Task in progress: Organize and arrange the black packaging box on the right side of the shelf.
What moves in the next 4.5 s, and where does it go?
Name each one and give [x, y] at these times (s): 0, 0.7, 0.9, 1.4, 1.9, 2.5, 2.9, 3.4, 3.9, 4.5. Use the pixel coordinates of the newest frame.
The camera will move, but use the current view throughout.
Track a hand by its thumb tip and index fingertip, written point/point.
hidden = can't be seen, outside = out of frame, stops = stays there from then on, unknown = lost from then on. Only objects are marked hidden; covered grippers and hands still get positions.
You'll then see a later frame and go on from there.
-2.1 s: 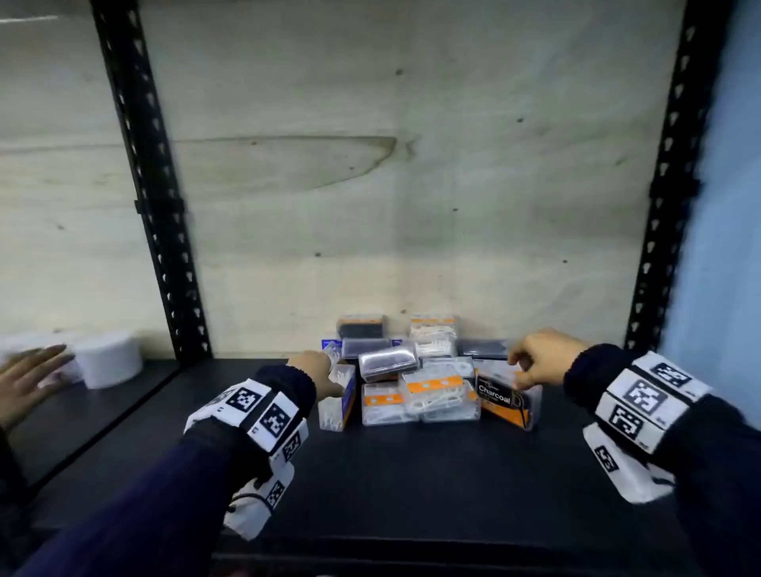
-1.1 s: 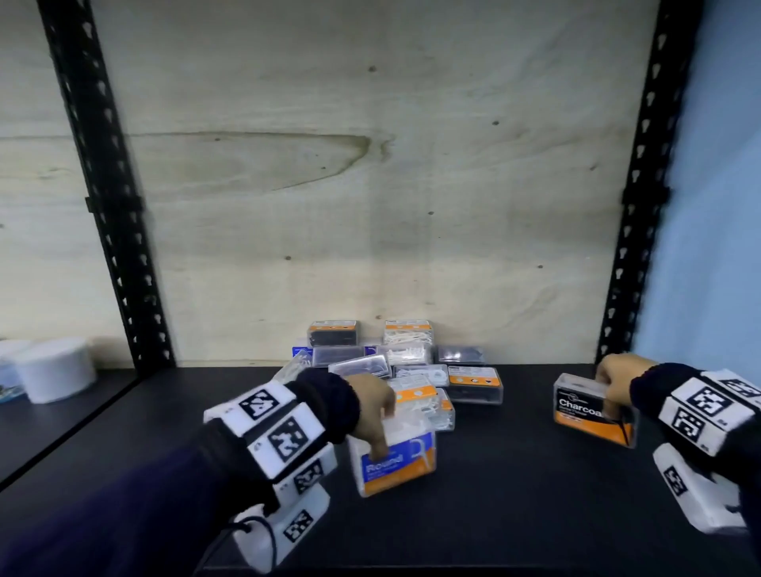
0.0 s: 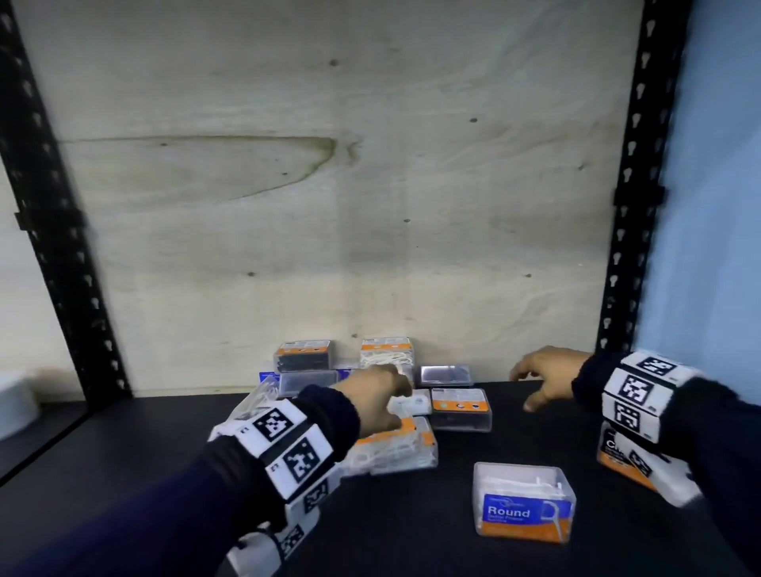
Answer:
black Charcoal floss box: [460, 409] [458, 408] [461, 412] [476, 411] [586, 439] [698, 524] [672, 507] [676, 522] stops
black Charcoal floss box: [328, 404] [331, 404] [330, 401] [311, 399] [433, 381] [556, 419] [567, 441] [558, 441] stops
blue Round floss box: [252, 402] [252, 402] [252, 402] [252, 402] [252, 402] [252, 402] [252, 402] [252, 402] [252, 402] [240, 423]
left hand: [404, 412]/[414, 383] [317, 437]/[328, 391] [315, 424]/[324, 390] [315, 401]/[320, 366] [429, 384]/[429, 356] [551, 420]/[545, 391] [561, 432]/[561, 407] [497, 397]/[507, 381] [276, 380]/[239, 384] [237, 410]/[226, 409]
right hand: [521, 406]/[507, 375] [481, 424]/[471, 391] [484, 424]/[472, 393] [485, 418]/[485, 391] [601, 448]/[600, 421] [714, 524]/[737, 524] [691, 517]/[676, 475] [581, 499]/[558, 445] [533, 501]/[496, 449] [526, 506]/[495, 485]

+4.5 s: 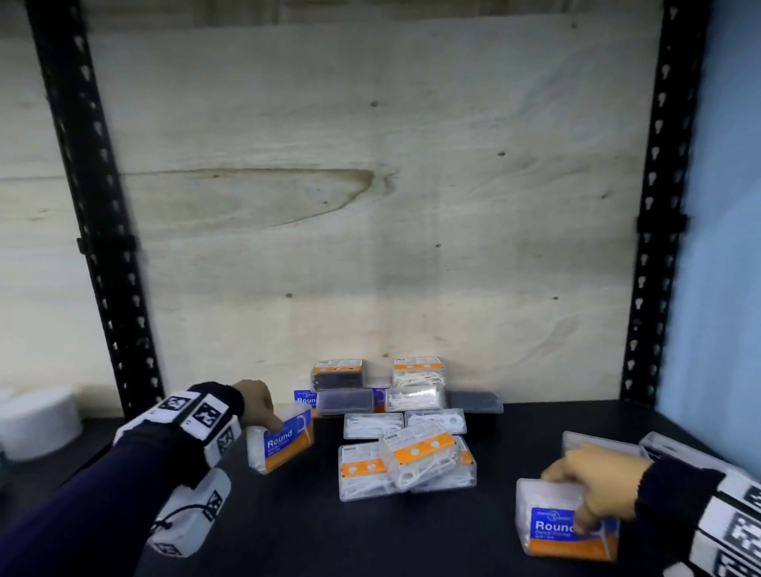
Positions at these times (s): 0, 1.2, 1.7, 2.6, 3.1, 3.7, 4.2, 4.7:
blue Round floss box: [281, 440] [431, 536] stops
blue Round floss box: [306, 399] [306, 399] [306, 399] [301, 415] [247, 423] [364, 409] [377, 425] [413, 457]
black Charcoal floss box: [474, 402] [474, 402] [474, 402] [472, 402] [521, 382] [610, 415] [585, 430] [583, 442]
left hand: [280, 427]/[267, 426] [414, 536]/[423, 491] [296, 396]/[298, 373] [299, 406]/[292, 387] [237, 418]/[230, 400] [352, 402]/[347, 377] [365, 418]/[361, 390] [400, 458]/[396, 413]
right hand: [572, 526]/[539, 505] [515, 435]/[502, 397] [495, 402]/[483, 370] [477, 405]/[495, 388] [526, 375]/[522, 354] [618, 406]/[610, 380] [599, 414]/[575, 396] [587, 441]/[570, 417]

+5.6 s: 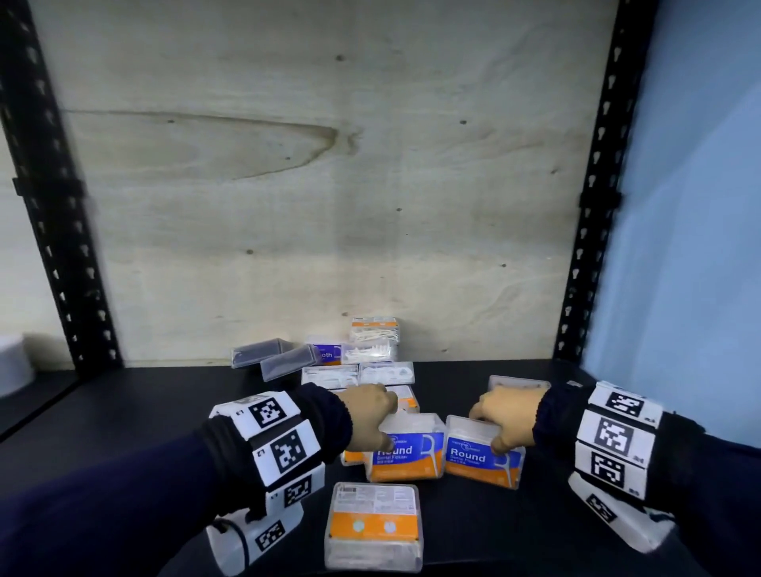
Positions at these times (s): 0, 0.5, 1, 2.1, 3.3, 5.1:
blue Round floss box: [375, 526] [375, 526] [385, 523] [382, 492] stops
black Charcoal floss box: [290, 362] [290, 362] [290, 362] [299, 359] [334, 354] hidden
blue Round floss box: [369, 352] [369, 352] [369, 352] [373, 352] [458, 370] [506, 447]
left hand: [395, 440]/[395, 402] [397, 460]/[412, 424] [352, 555]/[400, 479] [287, 369]/[289, 350] [320, 360]/[325, 340] unknown
right hand: [487, 447]/[471, 422] [486, 446]/[471, 424] [485, 450]/[471, 425] [392, 355]/[382, 324] [470, 366]/[475, 353] [562, 520]/[543, 517]

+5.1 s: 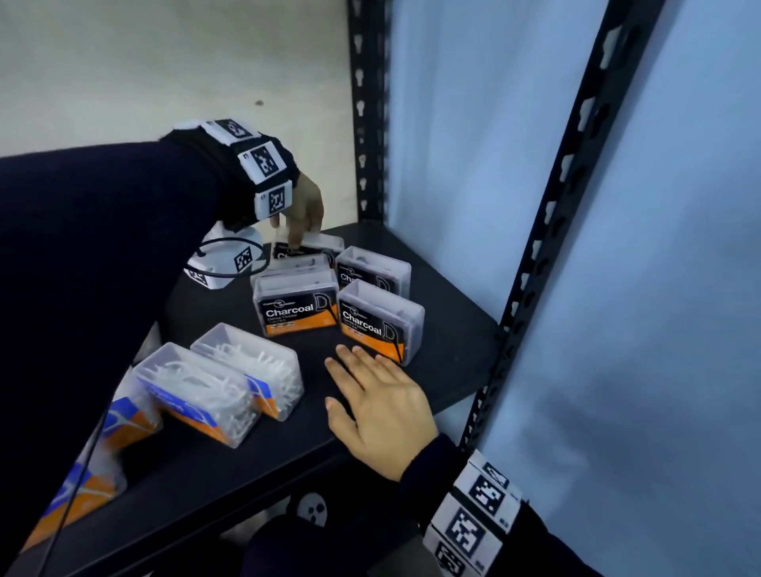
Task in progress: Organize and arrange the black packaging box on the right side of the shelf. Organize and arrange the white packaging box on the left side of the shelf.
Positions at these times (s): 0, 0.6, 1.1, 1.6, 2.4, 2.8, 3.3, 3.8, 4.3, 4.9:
blue Round floss box: [23, 255] [23, 255] [23, 255] [23, 255] [60, 283] [82, 311] [75, 311] [91, 280] [137, 299] [174, 335]
right hand: [322, 408]/[320, 403] [311, 396]/[313, 367] [136, 276]/[141, 259] [48, 242]/[39, 207] [86, 273]/[85, 279] [92, 309]/[123, 297] [111, 326]/[77, 288] [103, 286]/[117, 259] [167, 289]/[140, 261] [101, 338]/[97, 310]

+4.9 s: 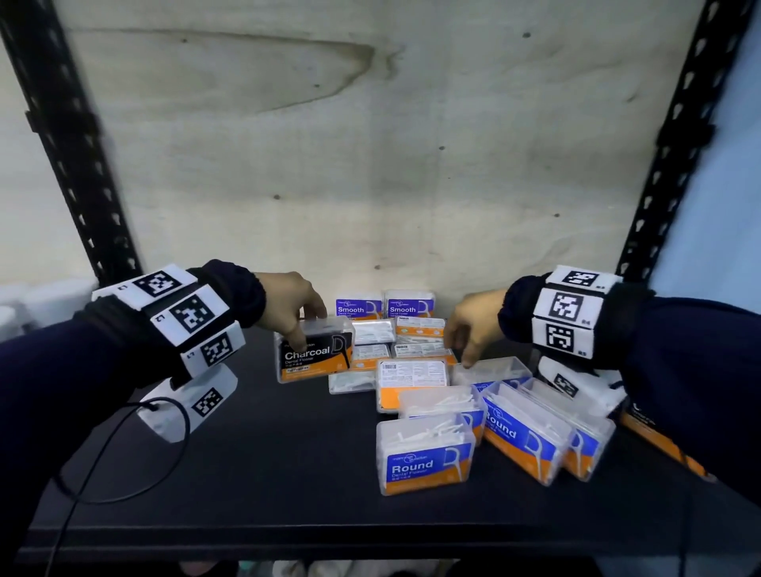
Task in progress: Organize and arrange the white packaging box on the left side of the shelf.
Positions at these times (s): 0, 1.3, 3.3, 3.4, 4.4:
black Charcoal floss box: [313, 351] [326, 324] [569, 328] hidden hidden
blue Round floss box: [411, 381] [411, 381] [411, 381] [411, 381] [435, 351]
left hand: [308, 344]/[323, 318] [322, 318]/[337, 295] unknown
right hand: [458, 362]/[441, 341] [480, 339]/[456, 316] unknown

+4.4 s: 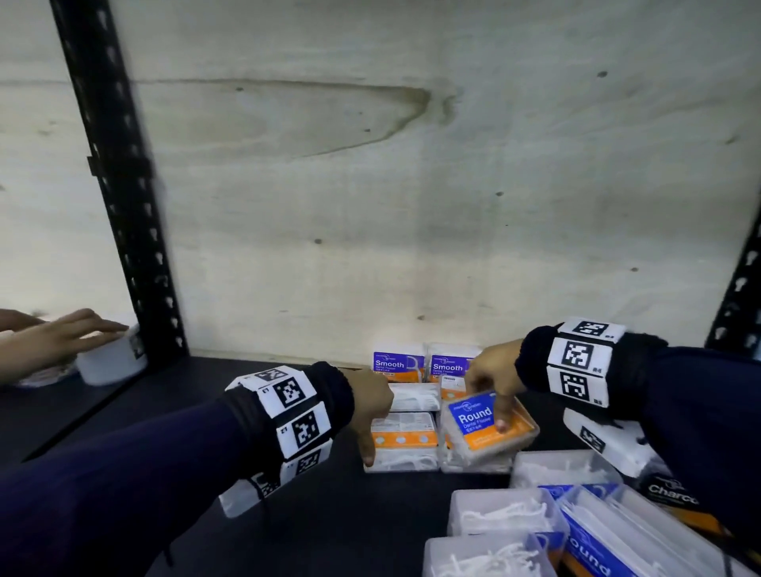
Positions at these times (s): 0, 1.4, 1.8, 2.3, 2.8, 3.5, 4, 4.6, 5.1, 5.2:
blue Round floss box: [489, 426] [435, 470] [441, 489] stops
purple Smooth floss box: [402, 441] [297, 440] [199, 474] [205, 483] [205, 483] [205, 483] [205, 483] [205, 483] [205, 483] hidden
purple Smooth floss box: [414, 397] [414, 397] [414, 397] [414, 397] [414, 397] [362, 345] [166, 397] [132, 451] hidden hidden
purple Smooth floss box: [453, 363] [453, 363] [453, 363] [453, 363] [453, 363] [456, 363] [327, 404] [269, 467] stops
left hand: [380, 459]/[363, 417] [285, 446]/[288, 409] [176, 483]/[196, 438] [291, 378]/[298, 353] [375, 369]/[366, 358] [349, 340]/[346, 323] [151, 393]/[158, 367] [130, 432]/[145, 413] [349, 322]/[350, 305] [368, 330]/[361, 325]
right hand: [492, 427]/[469, 405] [453, 470]/[421, 441] [465, 455]/[429, 431] [471, 339]/[462, 318] [477, 364]/[469, 343] [458, 334]/[461, 326] [322, 398]/[333, 373] [351, 375]/[351, 354] [497, 391]/[465, 368] [498, 399]/[461, 371]

